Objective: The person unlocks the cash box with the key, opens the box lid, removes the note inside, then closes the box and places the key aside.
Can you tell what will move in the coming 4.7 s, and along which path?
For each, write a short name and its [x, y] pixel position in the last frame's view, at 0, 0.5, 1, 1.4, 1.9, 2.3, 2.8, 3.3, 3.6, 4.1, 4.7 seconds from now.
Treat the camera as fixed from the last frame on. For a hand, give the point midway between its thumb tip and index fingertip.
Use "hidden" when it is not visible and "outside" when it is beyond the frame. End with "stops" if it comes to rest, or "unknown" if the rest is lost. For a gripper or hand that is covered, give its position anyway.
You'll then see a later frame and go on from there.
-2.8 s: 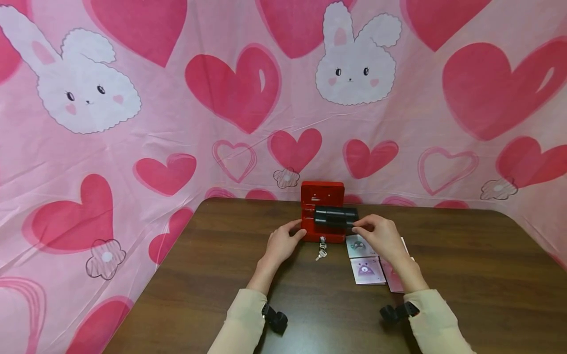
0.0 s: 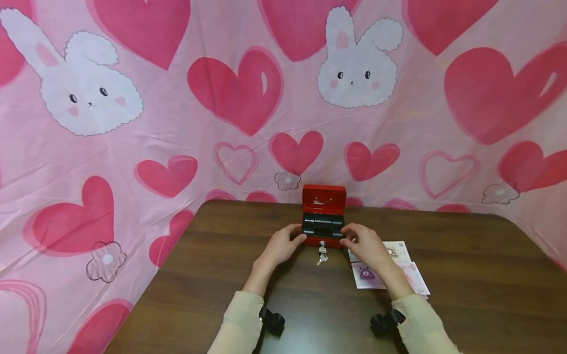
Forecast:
left hand: [304, 232] [302, 229] [300, 222] [304, 201] [306, 199] [305, 202] [304, 212] [303, 218] [301, 218] [304, 226] [305, 229]
right hand: [343, 239] [352, 231] [352, 215] [351, 200] [347, 200] [348, 206] [349, 215] [348, 218] [347, 220] [345, 229] [345, 231]

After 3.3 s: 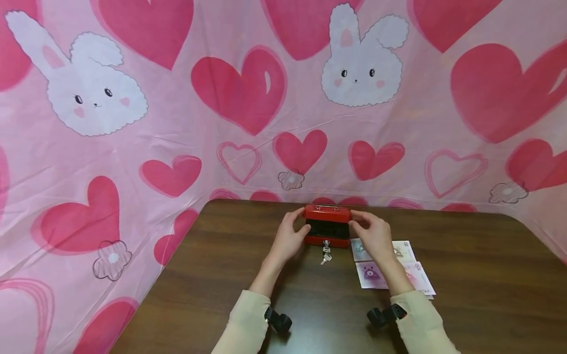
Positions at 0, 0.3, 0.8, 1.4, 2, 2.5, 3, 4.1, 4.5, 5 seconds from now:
left hand: [307, 217] [305, 218] [308, 226] [309, 229] stops
right hand: [352, 217] [351, 219] [349, 229] [349, 231] [349, 232] [349, 232] [345, 232] [327, 251] stops

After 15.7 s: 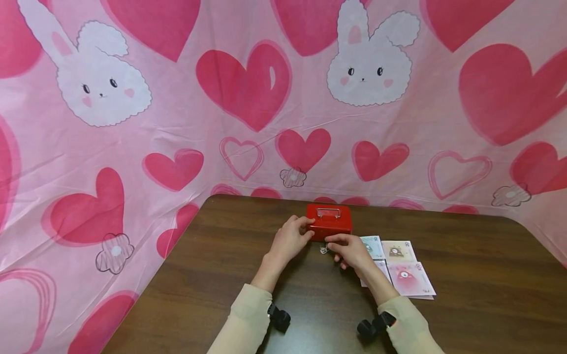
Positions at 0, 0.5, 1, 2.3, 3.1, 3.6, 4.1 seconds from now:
small silver keys on a ring: [324, 249] [324, 249] [323, 251] [323, 251] [321, 258] [321, 275] [322, 276]
right hand: [328, 245] [327, 246] [325, 247] [324, 249] [322, 257] [321, 272] [328, 280]

